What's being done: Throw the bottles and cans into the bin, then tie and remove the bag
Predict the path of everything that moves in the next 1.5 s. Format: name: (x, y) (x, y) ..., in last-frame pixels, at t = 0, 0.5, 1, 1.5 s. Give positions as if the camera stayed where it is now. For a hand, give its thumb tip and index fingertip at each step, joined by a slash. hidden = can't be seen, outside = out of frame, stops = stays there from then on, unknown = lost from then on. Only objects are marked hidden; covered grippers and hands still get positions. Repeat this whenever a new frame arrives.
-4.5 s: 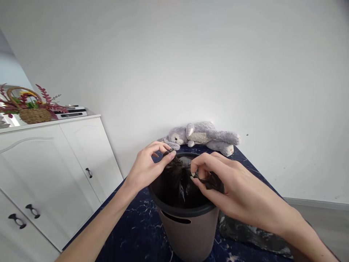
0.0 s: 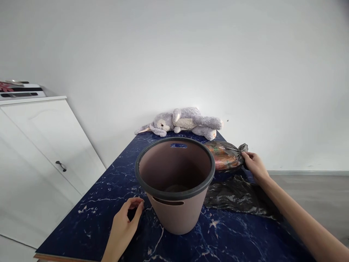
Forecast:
mauve plastic waste bin: (176, 186) (176, 186) (172, 173) (168, 155)
empty black bin liner: (237, 196) (237, 196) (241, 193) (225, 215)
left hand: (143, 202)/(143, 202) (146, 218)/(146, 214) (183, 237)/(190, 217) (183, 215)/(183, 197)
right hand: (241, 151)/(241, 153) (253, 193)/(252, 182) (251, 219)/(248, 206) (244, 243)/(238, 227)

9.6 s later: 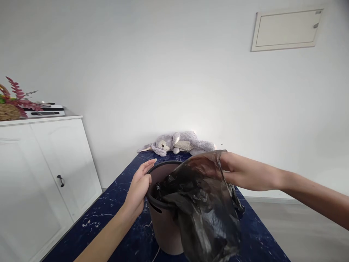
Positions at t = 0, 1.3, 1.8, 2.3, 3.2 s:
mauve plastic waste bin: (168, 211) (173, 220) (172, 221) (266, 217) (266, 217)
empty black bin liner: (202, 204) (178, 194) (173, 195) (170, 199) (170, 209)
left hand: (151, 180)/(156, 161) (143, 170)/(153, 171) (136, 179)/(147, 174) (136, 207)/(138, 199) (138, 246)/(132, 249)
right hand: (203, 175)/(188, 168) (172, 152)/(170, 161) (184, 157)/(175, 168) (194, 211)/(188, 195) (196, 233)/(186, 221)

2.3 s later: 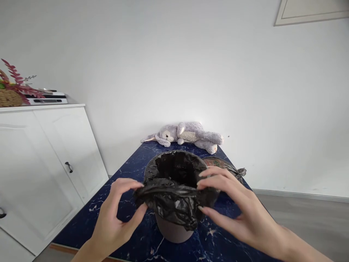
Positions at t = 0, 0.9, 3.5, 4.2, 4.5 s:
black trash bag with cans: (222, 167) (222, 167) (222, 167) (207, 168) (187, 172)
empty black bin liner: (174, 189) (174, 199) (272, 199) stops
left hand: (139, 198)/(141, 189) (143, 233)/(137, 236) (138, 212)/(130, 221) stops
right hand: (205, 205)/(199, 188) (209, 230)/(198, 217) unknown

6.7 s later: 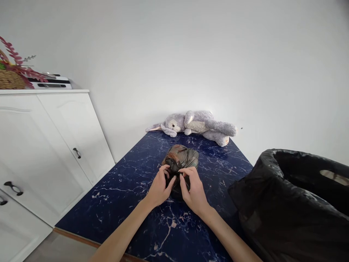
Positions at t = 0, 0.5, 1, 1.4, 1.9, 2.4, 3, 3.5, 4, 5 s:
black trash bag with cans: (180, 164) (179, 169) (179, 169) (183, 172) (184, 172) (175, 171) (167, 180) (171, 182) (172, 182) (162, 188)
left hand: (172, 177)/(170, 167) (155, 167)/(153, 165) (162, 173)/(167, 171) (172, 176)/(171, 176) (168, 181)/(163, 188) (142, 162)/(141, 165) (149, 219)/(161, 212) (162, 191)/(158, 188) (161, 191)/(162, 186) (126, 138)/(123, 137)
right hand: (183, 177)/(178, 172) (200, 166)/(198, 164) (187, 174)/(187, 166) (199, 166)/(196, 171) (200, 167)/(201, 170) (195, 166)/(194, 175) (185, 173)/(188, 182) (191, 168)/(187, 171) (196, 167)/(195, 162) (193, 172)/(194, 168)

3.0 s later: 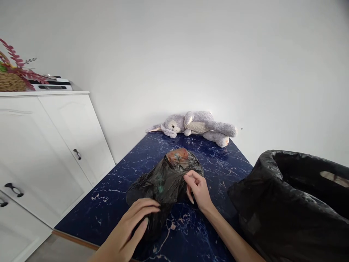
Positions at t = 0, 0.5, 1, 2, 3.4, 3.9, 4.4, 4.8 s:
black trash bag with cans: (166, 182) (170, 184) (171, 184) (162, 189) (167, 183) (165, 185) (160, 192) (161, 193)
left hand: (148, 221)/(160, 214) (161, 193)/(157, 190) (160, 193)/(162, 188) (126, 139)/(122, 139) (161, 188)/(166, 177) (159, 187)/(161, 180) unknown
right hand: (184, 174)/(187, 184) (190, 170)/(186, 172) (195, 169)/(195, 164) (192, 174)/(193, 169) (176, 189)/(175, 189) (191, 172)/(191, 165) (191, 175)/(194, 168) (190, 176)/(194, 169)

